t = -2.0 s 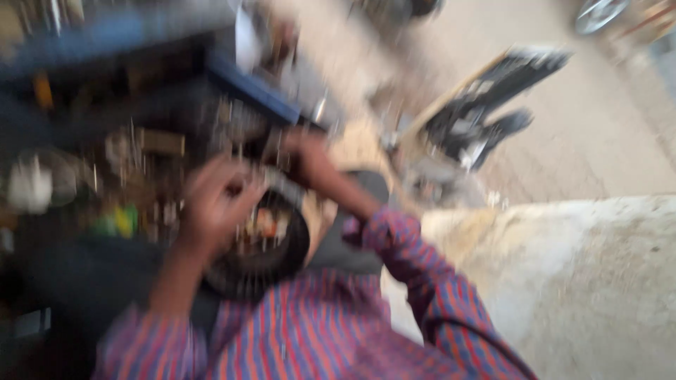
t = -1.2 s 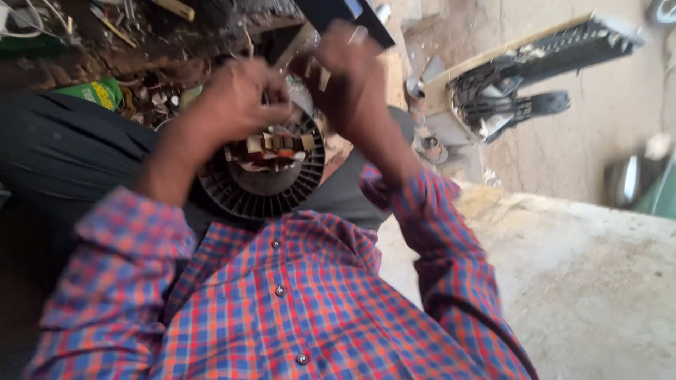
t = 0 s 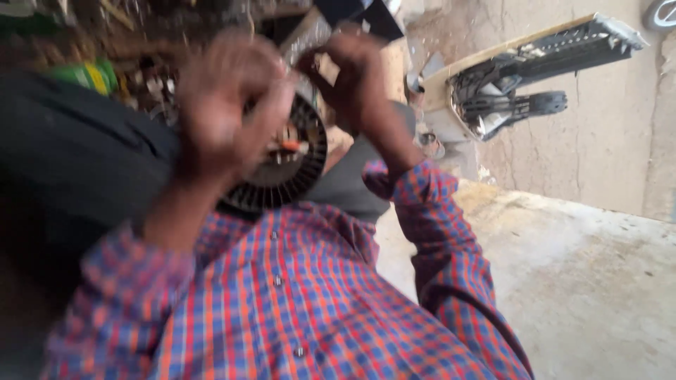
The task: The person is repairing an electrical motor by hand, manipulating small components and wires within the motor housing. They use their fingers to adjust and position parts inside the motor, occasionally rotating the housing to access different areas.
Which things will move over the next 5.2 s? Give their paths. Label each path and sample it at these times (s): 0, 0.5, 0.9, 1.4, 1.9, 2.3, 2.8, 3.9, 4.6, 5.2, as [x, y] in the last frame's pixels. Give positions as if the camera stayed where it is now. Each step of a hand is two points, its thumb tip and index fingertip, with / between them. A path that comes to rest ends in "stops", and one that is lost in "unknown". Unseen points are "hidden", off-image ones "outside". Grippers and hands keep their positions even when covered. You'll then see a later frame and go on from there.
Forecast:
left hand: [281, 109]/[276, 102] [280, 163]/[281, 155] [296, 99]/[297, 90] [298, 101]/[291, 88] [267, 113]/[264, 105] [296, 151]/[295, 135] [292, 105]/[295, 93] [296, 100]/[288, 86] [296, 104]/[282, 90] [298, 94]/[287, 70]
right hand: [306, 78]/[311, 74] [312, 118]/[320, 113] [310, 184]/[308, 178] [296, 110]/[292, 96] [302, 77]/[303, 69] [326, 171]/[304, 163] [297, 160]/[302, 154] [301, 72]/[302, 66] [307, 85]/[309, 74] [297, 78]/[303, 70]

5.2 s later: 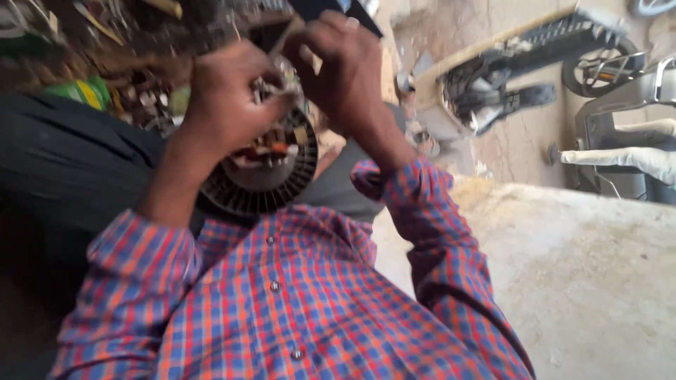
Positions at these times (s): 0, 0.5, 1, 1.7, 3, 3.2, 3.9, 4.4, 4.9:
motor stator on round black ribbed housing: [258, 151] [259, 155] [248, 150] [243, 152] [260, 149] [260, 148] [250, 152] [259, 154] [260, 150]
left hand: [286, 99]/[274, 75] [245, 138]/[250, 134] [237, 168]/[253, 159] [248, 107]/[248, 93] [251, 156]/[264, 147] [250, 160]/[270, 145] [285, 116]/[284, 107] [289, 100]/[277, 92] [264, 151]/[258, 147]
right hand: [285, 83]/[290, 75] [284, 98]/[287, 91] [296, 183]/[290, 174] [258, 110]/[258, 93] [296, 182]/[293, 173] [308, 155]/[302, 147] [284, 169]/[277, 159] [291, 72]/[294, 68] [295, 106]/[296, 98]

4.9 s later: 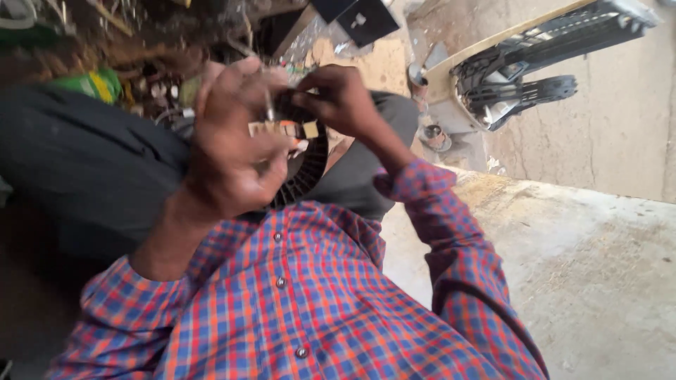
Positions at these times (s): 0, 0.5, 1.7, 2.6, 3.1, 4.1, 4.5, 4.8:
left hand: [274, 145]/[268, 141] [273, 139]/[265, 141] [287, 114]/[290, 97] [273, 152]/[269, 144] [284, 146]/[284, 139] [265, 156]/[274, 143] [277, 147]/[282, 129] [294, 132]/[296, 117]
right hand: [306, 99]/[307, 91] [324, 147]/[318, 140] [303, 179]/[299, 171] [313, 94]/[317, 86] [313, 182]/[305, 174] [313, 151]/[305, 141] [269, 98]/[270, 88] [259, 86]/[261, 64]

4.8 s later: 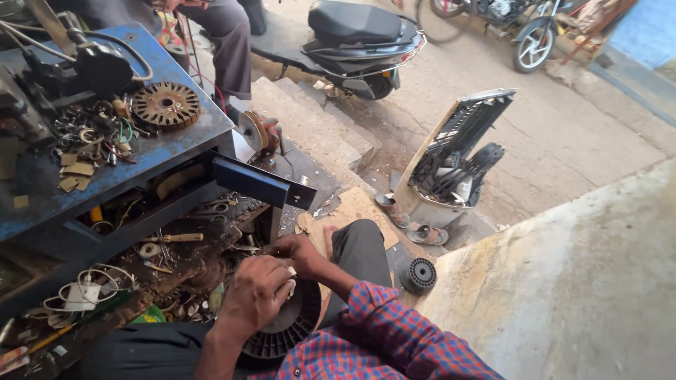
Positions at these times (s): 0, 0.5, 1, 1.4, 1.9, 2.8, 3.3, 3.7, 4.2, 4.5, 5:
motor stator on round black ribbed housing: [277, 306] [278, 309] [270, 304] [260, 308] [271, 307] [277, 303] [270, 294] [272, 296] [271, 301] [274, 298] [267, 296]
left hand: [293, 281]/[290, 270] [304, 272]/[301, 265] [274, 285]/[264, 268] [247, 301]/[243, 293] [272, 277]/[273, 270] [282, 255]/[269, 255] [262, 283]/[259, 279] [279, 272]/[277, 266] [287, 276]/[288, 268] [283, 306]/[279, 298] [274, 278]/[266, 267]
right hand: [258, 263]/[254, 249] [252, 257]/[251, 246] [248, 258]/[250, 251] [246, 265]/[249, 257] [281, 284]/[271, 276] [273, 245]/[268, 241] [283, 243]/[283, 237] [329, 318]/[316, 309] [304, 293]/[292, 292] [293, 256]/[293, 249] [319, 303]/[307, 299]

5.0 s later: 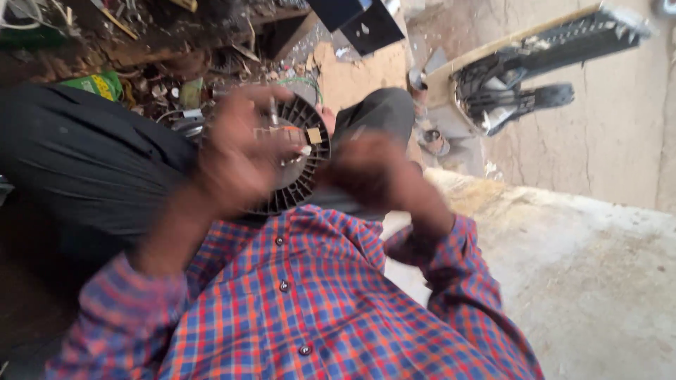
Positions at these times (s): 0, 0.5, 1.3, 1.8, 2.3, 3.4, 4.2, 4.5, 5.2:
left hand: [285, 132]/[281, 113] [303, 117]/[300, 102] [272, 127]/[273, 112] [285, 150]/[287, 125] [280, 163]/[283, 155] [274, 160]/[283, 147] [280, 127]/[284, 119] [284, 158]/[276, 155] [285, 156]/[274, 152]
right hand: [319, 181]/[310, 171] [299, 157]/[297, 154] [317, 199]/[318, 195] [352, 118]/[352, 112] [368, 196]/[362, 187] [308, 136]/[304, 125] [296, 159]/[283, 153] [318, 125]/[323, 117] [324, 119]/[327, 112]

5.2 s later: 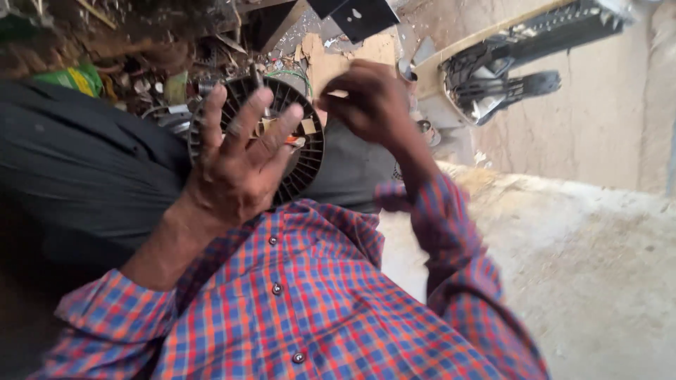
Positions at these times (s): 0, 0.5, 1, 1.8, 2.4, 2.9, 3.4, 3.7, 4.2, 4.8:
left hand: [279, 149]/[268, 145] [268, 76]/[269, 70] [306, 77]/[282, 62] [291, 121]/[294, 107] [290, 106]/[278, 89] [280, 157]/[285, 153] [303, 70]/[282, 60] [286, 118]/[280, 108] [271, 166]/[269, 156] [242, 160]/[255, 155]
right hand: [317, 110]/[319, 103] [311, 178]/[308, 173] [297, 56]/[304, 52] [287, 138]/[288, 133] [297, 100]/[291, 89] [333, 168]/[332, 161] [275, 29]/[282, 27] [339, 75]/[360, 62] [289, 80]/[297, 73] [307, 191]/[302, 180]

